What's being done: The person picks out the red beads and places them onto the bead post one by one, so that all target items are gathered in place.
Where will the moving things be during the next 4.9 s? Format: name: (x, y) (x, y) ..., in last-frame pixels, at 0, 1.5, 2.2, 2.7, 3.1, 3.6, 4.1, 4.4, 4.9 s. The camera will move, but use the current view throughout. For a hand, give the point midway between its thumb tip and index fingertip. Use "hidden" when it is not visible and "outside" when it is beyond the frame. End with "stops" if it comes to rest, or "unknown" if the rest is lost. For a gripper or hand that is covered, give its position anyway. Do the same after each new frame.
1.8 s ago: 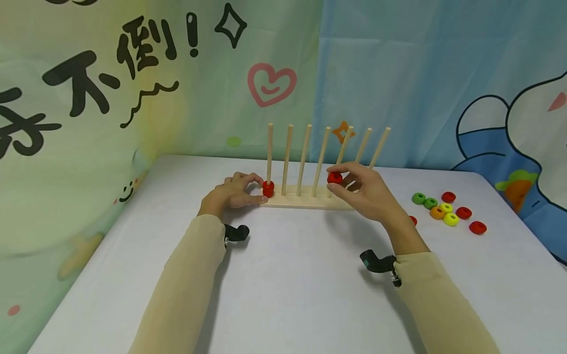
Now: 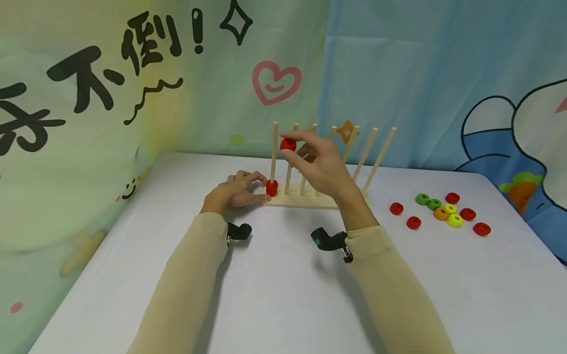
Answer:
red bead: (288, 145) (272, 180) stops
right hand: (289, 147) (272, 131) (295, 153) (318, 169) (338, 176) (358, 180) (374, 190) (385, 195) (397, 202)

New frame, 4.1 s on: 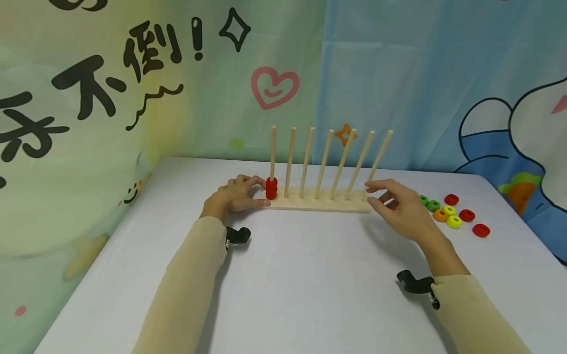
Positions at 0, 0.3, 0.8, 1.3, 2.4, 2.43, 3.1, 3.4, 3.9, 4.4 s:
red bead: (412, 225) (412, 225) (412, 225) (412, 225) (412, 227) (412, 226) (415, 219) (409, 217) (399, 206) (379, 197)
right hand: (372, 192) (383, 197) (396, 204) (411, 214) (408, 225) (409, 225) (408, 217) (406, 217) (395, 208) (376, 198)

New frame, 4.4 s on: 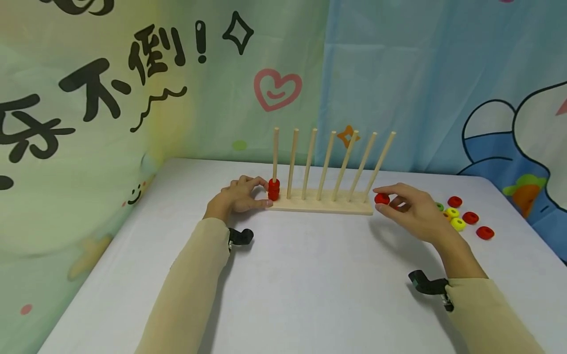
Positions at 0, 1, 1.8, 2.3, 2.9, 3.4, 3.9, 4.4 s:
red bead: (382, 199) (352, 181) (333, 172) (319, 167) (300, 155) (285, 138) (277, 130) (276, 128)
right hand: (379, 199) (351, 182) (335, 175) (321, 169) (303, 159) (289, 143) (280, 133) (276, 130)

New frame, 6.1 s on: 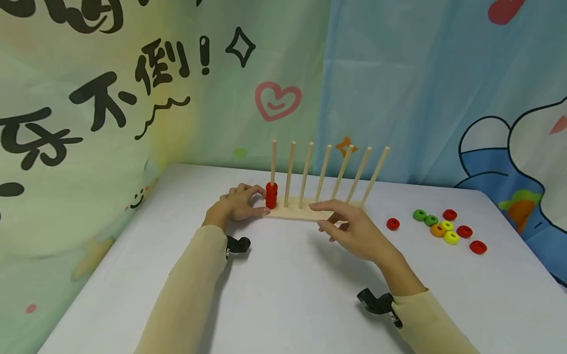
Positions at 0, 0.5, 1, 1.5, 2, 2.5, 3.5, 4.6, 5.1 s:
red bead: (392, 224) (392, 224) (392, 224) (392, 224) (392, 224) (392, 224) (392, 224) (399, 220) (403, 217)
right hand: (322, 218) (351, 218) (364, 217) (381, 211) (400, 214) (407, 211) (396, 211) (397, 217) (399, 215)

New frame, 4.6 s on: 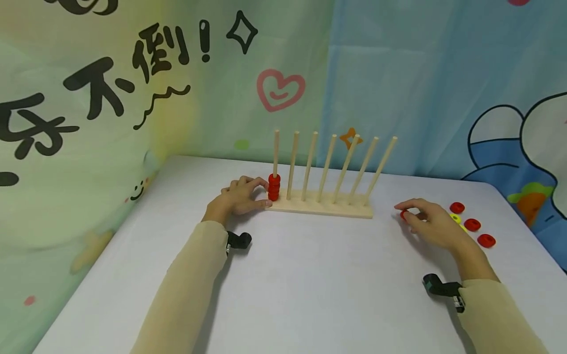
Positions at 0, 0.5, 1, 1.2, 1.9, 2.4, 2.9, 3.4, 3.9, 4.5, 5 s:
red bead: (405, 214) (409, 210) (410, 197) (409, 199) (395, 196) (376, 190) (356, 187) (342, 178) (322, 171) (304, 157) (290, 133)
right hand: (402, 211) (405, 209) (405, 196) (403, 196) (393, 198) (373, 192) (354, 189) (340, 180) (321, 174) (304, 162) (293, 137)

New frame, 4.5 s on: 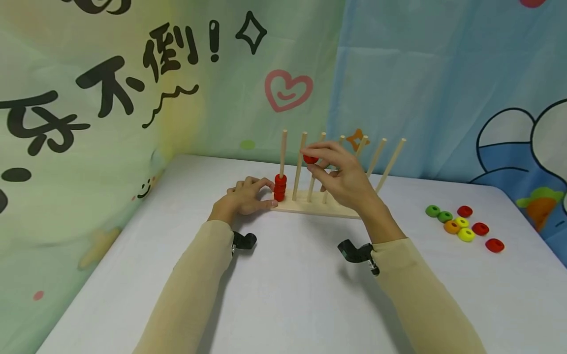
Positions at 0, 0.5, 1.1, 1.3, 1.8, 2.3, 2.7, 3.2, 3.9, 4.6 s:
red bead: (311, 157) (297, 133) (288, 130) (286, 130) (281, 174) stops
right hand: (312, 163) (302, 137) (290, 132) (287, 131) (293, 138) (311, 171) (326, 187) (351, 191) (383, 202) (422, 212)

